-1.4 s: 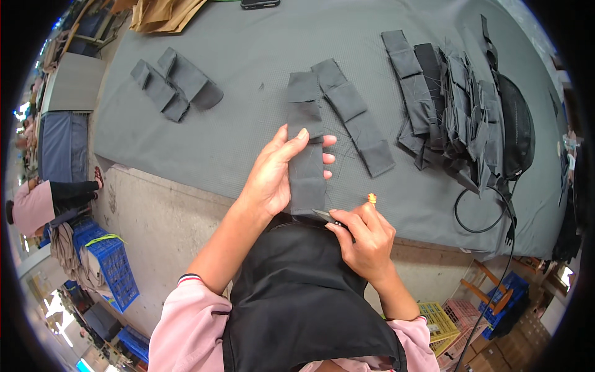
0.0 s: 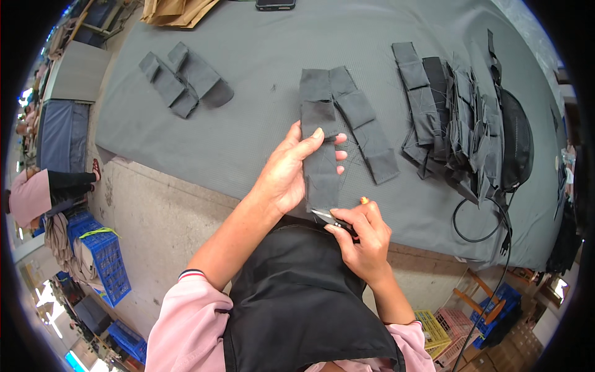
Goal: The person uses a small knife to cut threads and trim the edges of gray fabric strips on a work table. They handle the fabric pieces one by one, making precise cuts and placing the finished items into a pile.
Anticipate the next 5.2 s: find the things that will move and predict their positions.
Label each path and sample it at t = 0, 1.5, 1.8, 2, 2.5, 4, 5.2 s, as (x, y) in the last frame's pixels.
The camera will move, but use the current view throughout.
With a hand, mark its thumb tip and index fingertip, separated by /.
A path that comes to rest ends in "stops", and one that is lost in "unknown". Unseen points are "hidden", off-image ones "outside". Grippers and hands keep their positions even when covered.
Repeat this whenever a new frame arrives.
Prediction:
thread snips with orange cord: (333, 220) (354, 204) (349, 212) (346, 215) (343, 214) (341, 216) (330, 215)
gray fabric strip: (319, 142) (324, 148) (324, 148) (323, 148) (318, 146) (330, 157) (335, 158)
right hand: (328, 226)/(336, 213) (343, 214)/(356, 195) (345, 217)/(354, 202) (344, 220)/(351, 205) (341, 218)/(349, 203) (341, 223)/(349, 207) (329, 219)/(337, 209)

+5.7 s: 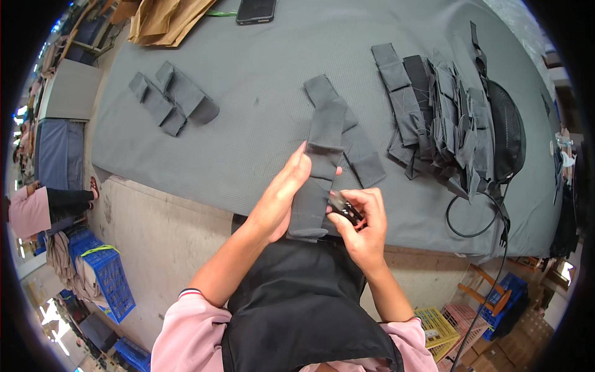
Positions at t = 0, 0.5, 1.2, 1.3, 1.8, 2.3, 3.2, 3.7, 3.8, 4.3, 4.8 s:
thread snips with orange cord: (345, 208) (397, 188) (356, 187) (350, 214) (344, 217) (341, 215) (350, 210) (342, 198) (342, 202) (343, 222) (430, 230)
gray fabric strip: (319, 170) (334, 197) (300, 213) (298, 211) (299, 211) (299, 212) (306, 208) (315, 203) (309, 201) (315, 192) (329, 179)
left hand: (313, 168)/(314, 144) (326, 218)/(321, 189) (317, 235)/(299, 196) (316, 236)/(298, 189) (312, 244)/(292, 191) (313, 250)/(292, 195) (320, 235)/(300, 172) (306, 179)/(302, 185) (298, 172)/(297, 181) (330, 203)/(304, 173) (328, 206)/(301, 156)
right hand: (334, 213)/(345, 196) (373, 175)/(372, 178) (340, 189)/(349, 177) (335, 213)/(349, 196) (334, 218)/(341, 202) (332, 220)/(341, 203) (339, 212)/(350, 200) (325, 202)/(325, 211) (330, 209)/(331, 209) (330, 217)/(334, 221) (423, 219)/(411, 233)

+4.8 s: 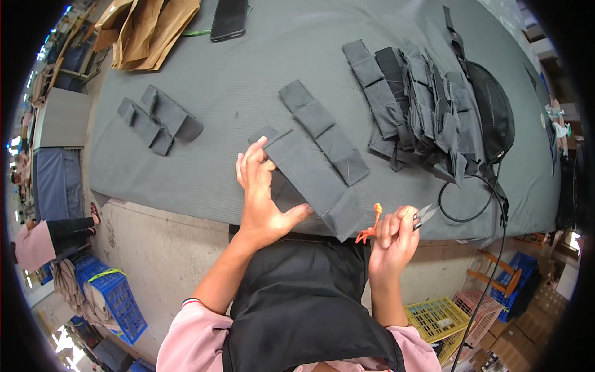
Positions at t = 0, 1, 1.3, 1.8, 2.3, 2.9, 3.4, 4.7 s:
thread snips with orange cord: (419, 219) (328, 258) (340, 257) (322, 171) (328, 188) (313, 185) (306, 190) (327, 193)
gray fabric strip: (311, 181) (303, 175) (293, 192) (285, 180) (286, 184) (285, 187) (288, 188) (296, 194)
left hand: (314, 207)/(282, 163) (298, 186)/(287, 154) (218, 140)/(227, 131) (297, 193)/(289, 191) (292, 185)/(284, 193) (295, 191)/(286, 198) (296, 198)/(292, 197) (288, 184)/(286, 195)
right hand: (411, 209)/(401, 224) (332, 239)/(315, 225) (332, 238)/(319, 226) (296, 184)/(306, 177) (327, 194)/(331, 175) (317, 195)/(319, 177) (309, 197)/(313, 182) (305, 186)/(309, 184)

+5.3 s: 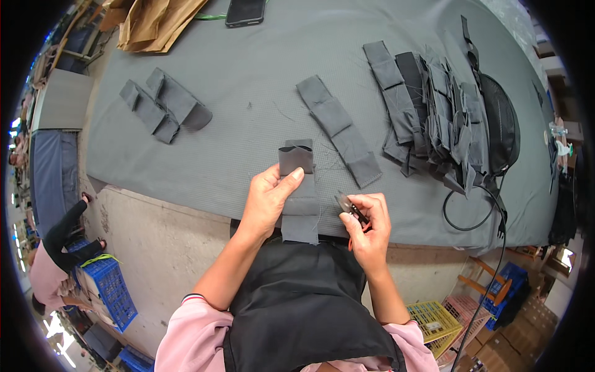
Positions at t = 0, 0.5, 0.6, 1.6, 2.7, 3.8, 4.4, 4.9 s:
thread snips with orange cord: (351, 210) (335, 213) (335, 212) (323, 215) (345, 221) (329, 219) (325, 220) (359, 214)
gray fabric strip: (300, 195) (301, 198) (303, 198) (310, 201) (315, 204) (316, 202) (317, 195) (311, 189)
left hand: (301, 171)/(307, 167) (303, 171)/(307, 167) (304, 173)/(308, 167) (313, 181)/(318, 177) (321, 185)/(327, 181) (321, 181)/(322, 181) (320, 178)/(319, 191) (305, 155)/(293, 182)
right hand: (340, 213)/(350, 199) (330, 214)/(337, 202) (332, 216)/(339, 205) (332, 223)/(333, 211) (337, 236)/(342, 218) (328, 224)/(338, 215) (320, 224)/(324, 206) (347, 224)/(357, 210)

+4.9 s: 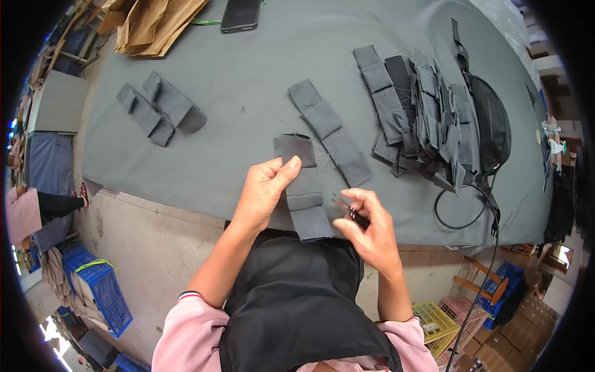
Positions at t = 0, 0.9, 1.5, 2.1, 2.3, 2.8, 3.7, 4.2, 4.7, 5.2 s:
thread snips with orange cord: (351, 213) (368, 198) (354, 187) (334, 200) (342, 184) (327, 179) (335, 204) (321, 202) (327, 210) (308, 226)
gray fabric strip: (303, 188) (195, 120) (165, 101) stops
gray fabric strip: (330, 133) (334, 131) (335, 139) (306, 168) (309, 169) (314, 162) (303, 207) (300, 212) (299, 220) (291, 233)
left hand: (297, 155)/(286, 182) (152, 128)/(191, 147) (247, 132)/(250, 122) (317, 184)/(304, 145) (320, 189)/(302, 146) (309, 181)/(319, 163) (299, 160)/(303, 185) (299, 162)/(302, 191) (306, 170)/(306, 198) (308, 181)/(304, 211)
right hand: (339, 222)/(349, 209) (351, 196)/(359, 181) (359, 187)/(366, 180) (315, 198)/(313, 186) (325, 188)/(323, 176) (325, 181)/(332, 147) (333, 210)/(339, 187) (328, 211)/(329, 194) (330, 220)/(332, 205) (331, 231)/(328, 224)

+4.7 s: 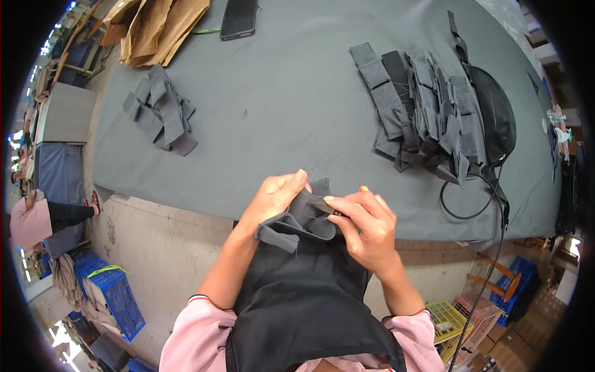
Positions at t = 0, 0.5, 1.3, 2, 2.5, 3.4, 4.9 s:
thread snips with orange cord: (327, 207) (309, 223) (309, 226) (311, 225) (338, 251) (327, 212) (325, 215)
gray fabric strip: (301, 219) (293, 231) (293, 234) (294, 232) (331, 207) (311, 165) (307, 163)
left hand: (305, 169)/(307, 197) (307, 180)/(307, 210) (308, 184)/(307, 210) (308, 183)/(308, 210) (321, 208)/(325, 180) (310, 205)/(293, 173) (298, 178)/(316, 167)
right hand: (331, 217)/(331, 201) (332, 227)/(328, 220) (331, 228)/(328, 220) (333, 231)/(326, 221) (340, 231)/(337, 224) (330, 220)/(334, 200) (317, 221)/(324, 204)

